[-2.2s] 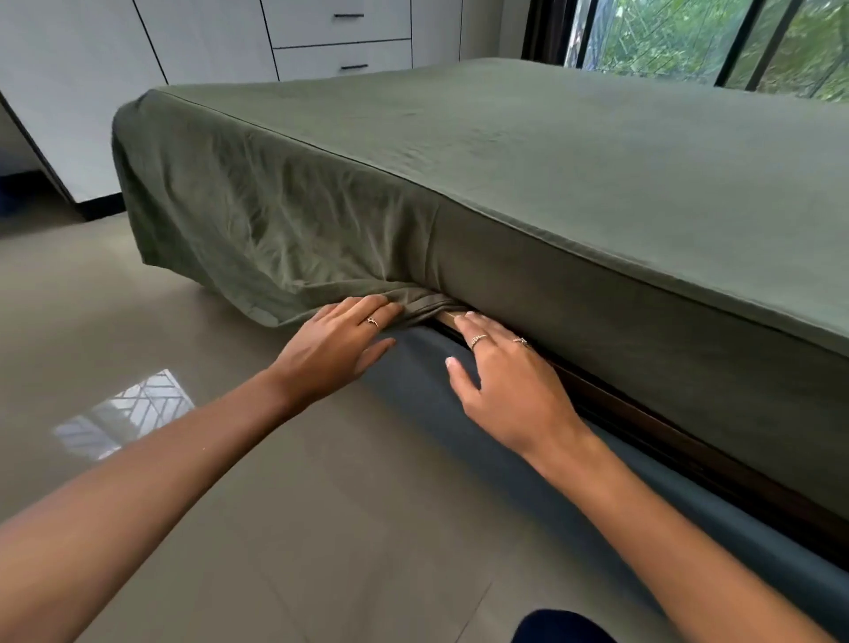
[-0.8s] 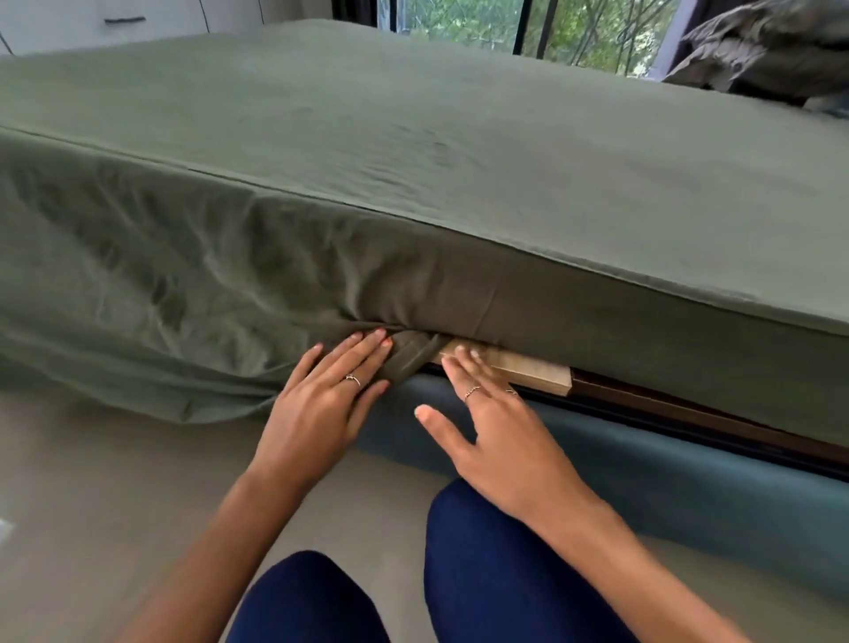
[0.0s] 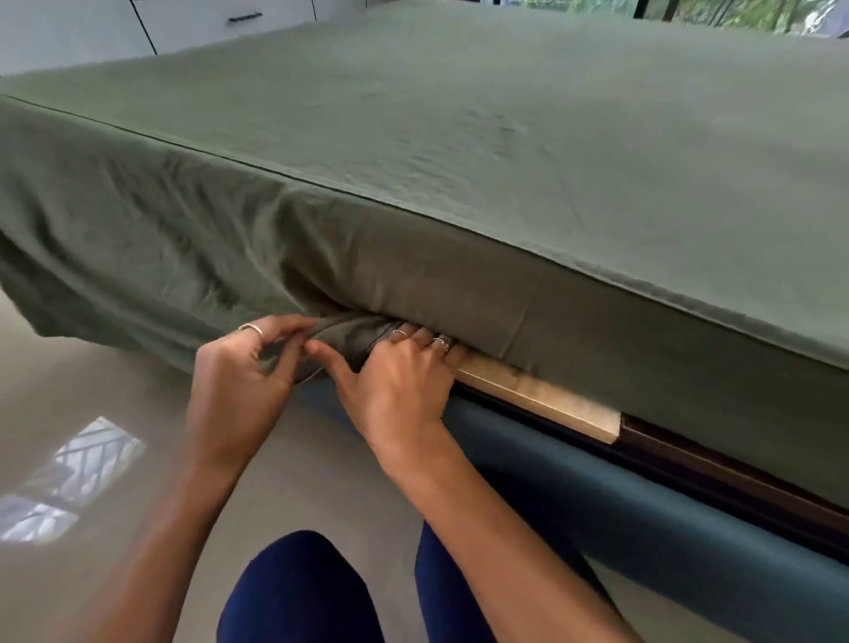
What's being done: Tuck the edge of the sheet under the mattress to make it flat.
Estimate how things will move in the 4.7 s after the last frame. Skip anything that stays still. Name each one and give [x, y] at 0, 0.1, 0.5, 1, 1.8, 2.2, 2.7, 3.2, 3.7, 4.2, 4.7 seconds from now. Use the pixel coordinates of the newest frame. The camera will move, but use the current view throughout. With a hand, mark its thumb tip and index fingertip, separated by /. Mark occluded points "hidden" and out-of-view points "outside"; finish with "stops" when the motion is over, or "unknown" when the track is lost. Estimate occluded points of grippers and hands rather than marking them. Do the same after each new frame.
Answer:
olive green bed sheet: [438, 199] [430, 198] [418, 210] [385, 201] [390, 200] [369, 195] [363, 194] [329, 189] [293, 180] [274, 171] [214, 163]
left hand: [297, 342]/[308, 321] [295, 356]/[300, 335] [343, 417]/[335, 372] [344, 368]/[331, 323] [278, 323]/[264, 322] [243, 327]/[235, 318] [182, 374]/[186, 350] [19, 467]/[35, 438] [174, 329]/[175, 298] [200, 306]/[202, 262] [220, 246]/[226, 252]
right hand: [317, 348]/[419, 339] [328, 351]/[424, 340] [366, 395]/[388, 347] [347, 334]/[372, 310] [321, 363]/[316, 312] [264, 320]/[296, 279] [243, 302]/[291, 285] [224, 326]/[257, 273] [208, 304]/[246, 253] [226, 292]/[228, 283] [199, 290]/[213, 274]

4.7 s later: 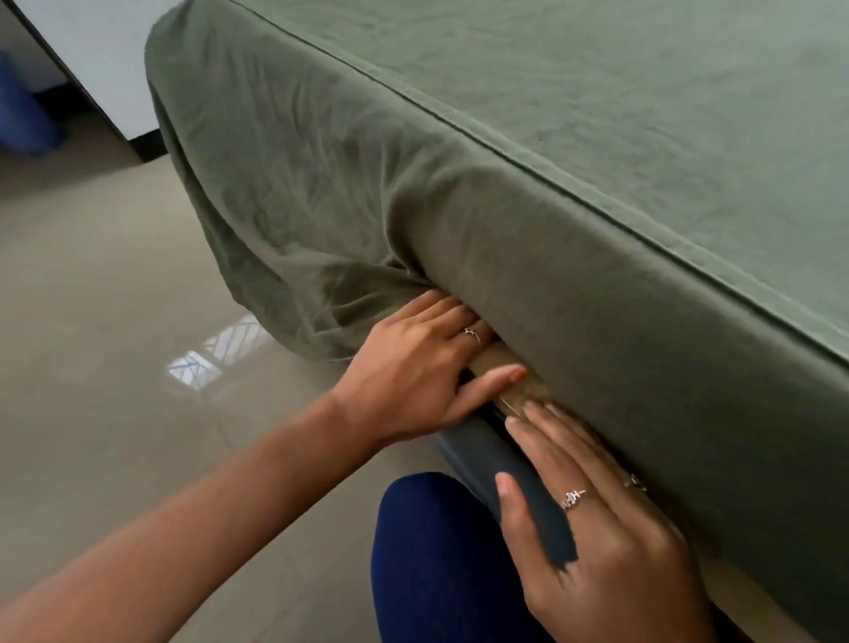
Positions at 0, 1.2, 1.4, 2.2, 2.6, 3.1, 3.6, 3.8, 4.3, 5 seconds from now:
olive green bed sheet: [557, 199] [393, 117] [438, 105] [476, 117] [487, 108] [483, 125] [459, 110] [455, 104] [482, 97] [457, 92]
left hand: [523, 353]/[497, 322] [300, 297]/[352, 265] [331, 266]/[372, 239] [301, 284]/[305, 254] [271, 232]/[279, 205] [274, 242]/[294, 213] [311, 247]/[318, 207] [305, 201]/[329, 186] [317, 175]/[325, 183] [229, 155]/[251, 145]
right hand: [502, 469]/[510, 412] [286, 311]/[414, 276] [304, 269]/[414, 310] [279, 285]/[356, 228] [277, 222]/[371, 223] [290, 245]/[358, 206] [305, 235]/[335, 189] [297, 215]/[334, 180] [302, 231]/[324, 180] [241, 204]/[269, 153]

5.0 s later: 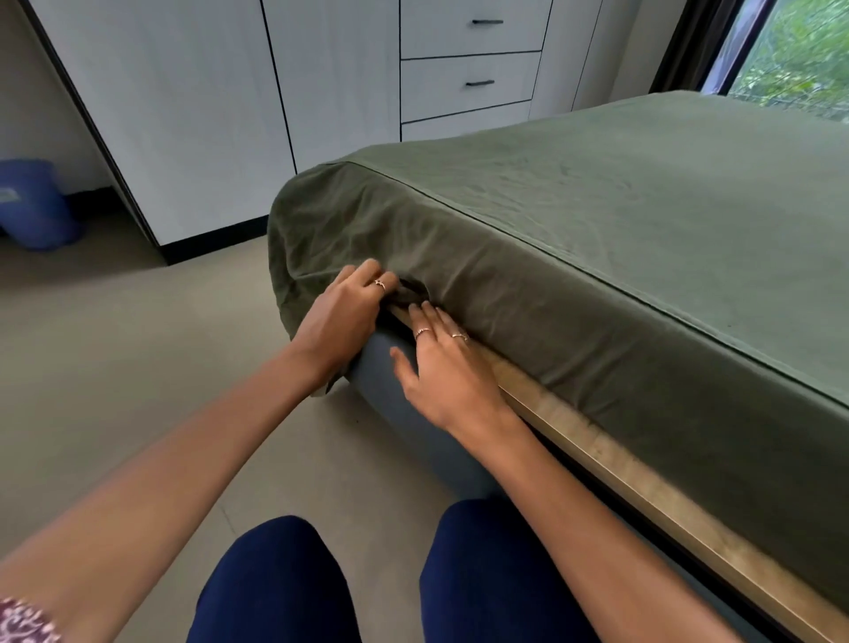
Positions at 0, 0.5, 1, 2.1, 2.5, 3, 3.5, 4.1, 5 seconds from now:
olive green bed sheet: [604, 272] [583, 263] [585, 266] [553, 258] [550, 252] [540, 252] [514, 250] [514, 240] [556, 39]
left hand: [372, 296]/[390, 289] [394, 289]/[401, 278] [380, 284]/[382, 269] [364, 251]/[359, 270] [366, 246]/[358, 262] [322, 236]/[326, 231] [334, 217]/[333, 226] [325, 238]/[332, 221] [288, 141]/[287, 142]
right hand: [395, 344]/[415, 298] [384, 294]/[413, 288] [383, 304]/[416, 278] [350, 292]/[380, 249] [344, 290]/[376, 249] [339, 277]/[351, 239] [306, 263]/[343, 227] [331, 258]/[332, 244] [323, 97]/[312, 103]

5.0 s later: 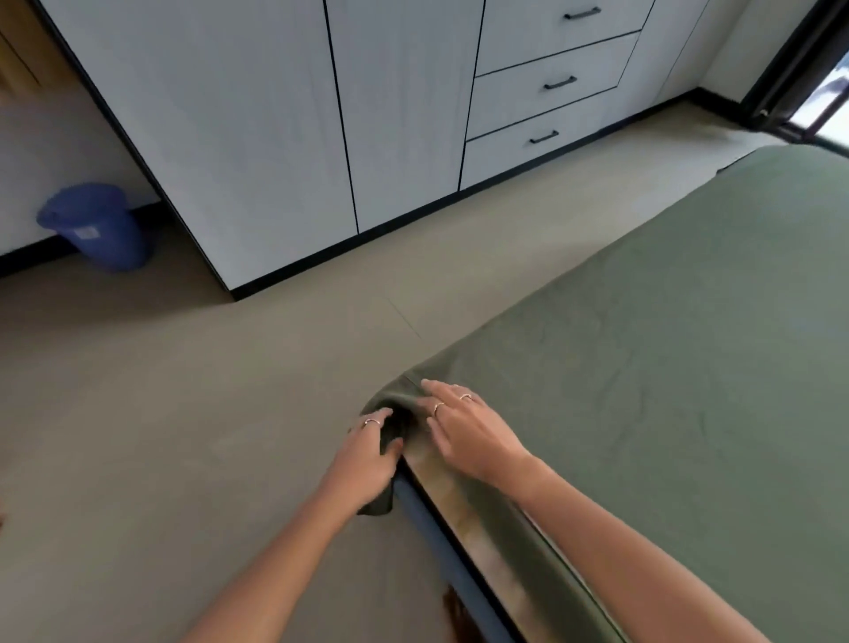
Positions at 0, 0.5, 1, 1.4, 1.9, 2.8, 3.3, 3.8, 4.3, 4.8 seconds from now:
olive green bed sheet: [663, 411] [631, 344] [611, 336] [579, 350] [567, 348] [589, 354] [576, 353] [594, 348] [573, 347] [576, 349]
left hand: [398, 437]/[391, 407] [465, 364]/[445, 352] [439, 354]/[454, 356] [405, 365]/[393, 355] [401, 370]/[402, 382] [429, 384]/[424, 386] [438, 362]/[425, 374] [430, 384]/[438, 401] [422, 398]/[421, 414] [414, 392]/[427, 363]
right hand: [434, 414]/[419, 391] [459, 337]/[465, 342] [461, 331]/[470, 347] [443, 339]/[450, 323] [454, 340]/[451, 343] [473, 351]/[465, 341] [465, 333]/[474, 339] [460, 341]/[465, 352] [449, 345]/[448, 338] [458, 342]/[444, 341]

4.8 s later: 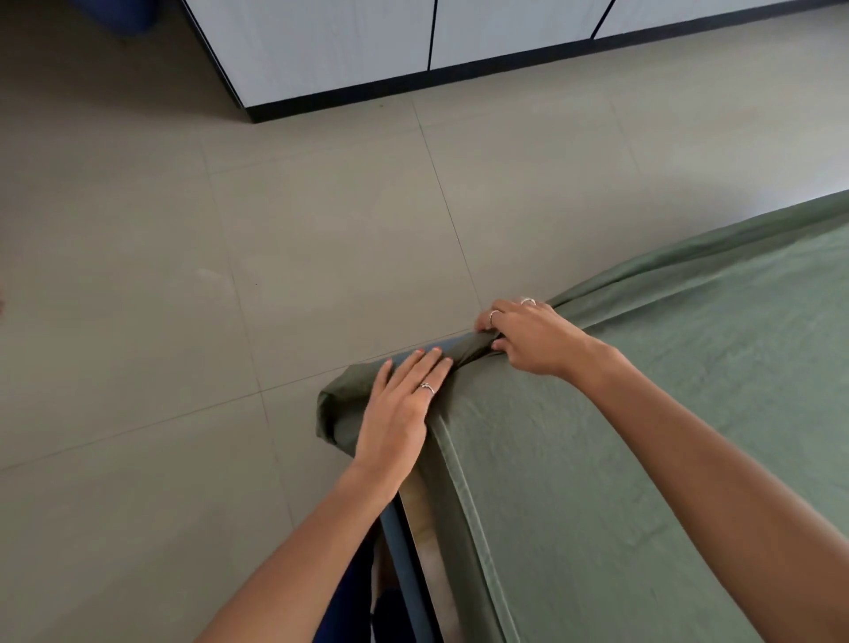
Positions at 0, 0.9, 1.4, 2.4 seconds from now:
olive green bed sheet: [657, 437] [697, 429] [707, 427] [660, 453]
left hand: [411, 393]/[443, 357] [424, 397]/[447, 371] [430, 384]/[443, 414] [334, 404]/[331, 401]
right hand: [496, 337]/[478, 325] [469, 361]/[504, 353] [463, 380]/[502, 358] [485, 395]/[480, 400]

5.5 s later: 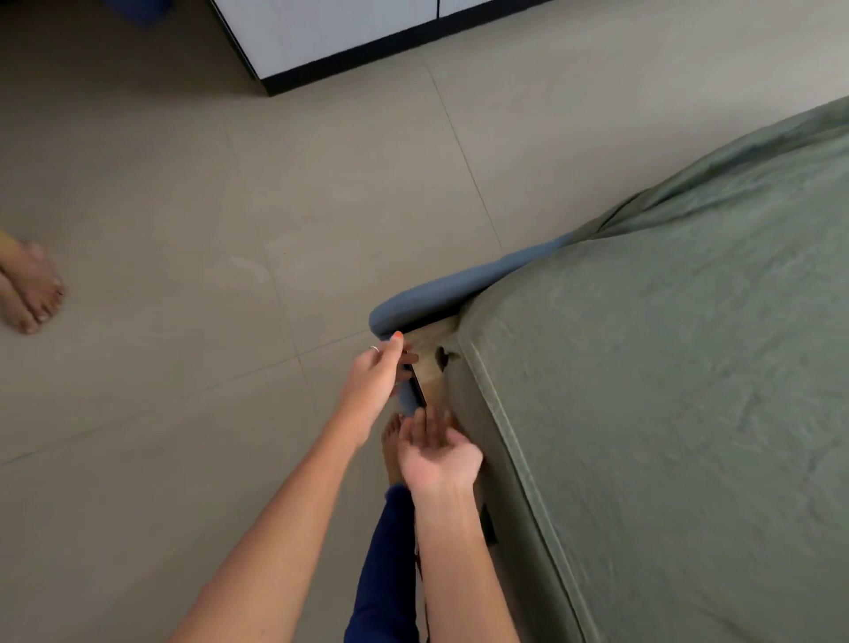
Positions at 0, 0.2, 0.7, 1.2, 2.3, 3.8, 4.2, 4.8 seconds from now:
olive green bed sheet: [677, 384] [740, 372] [802, 338] [837, 284] outside outside outside outside
left hand: [402, 332]/[420, 347] [456, 289]/[467, 303] [582, 272]/[561, 254] [589, 270]/[545, 285] [504, 142]/[490, 142] [710, 206]/[706, 192] [742, 195]/[763, 193] [715, 168]/[708, 196]
right hand: [441, 425]/[432, 403] [452, 387]/[432, 361] [618, 237]/[602, 239] [588, 245]/[596, 274] [599, 194]/[606, 244] [681, 207]/[685, 187] [698, 200]/[689, 224] [644, 157]/[684, 211]

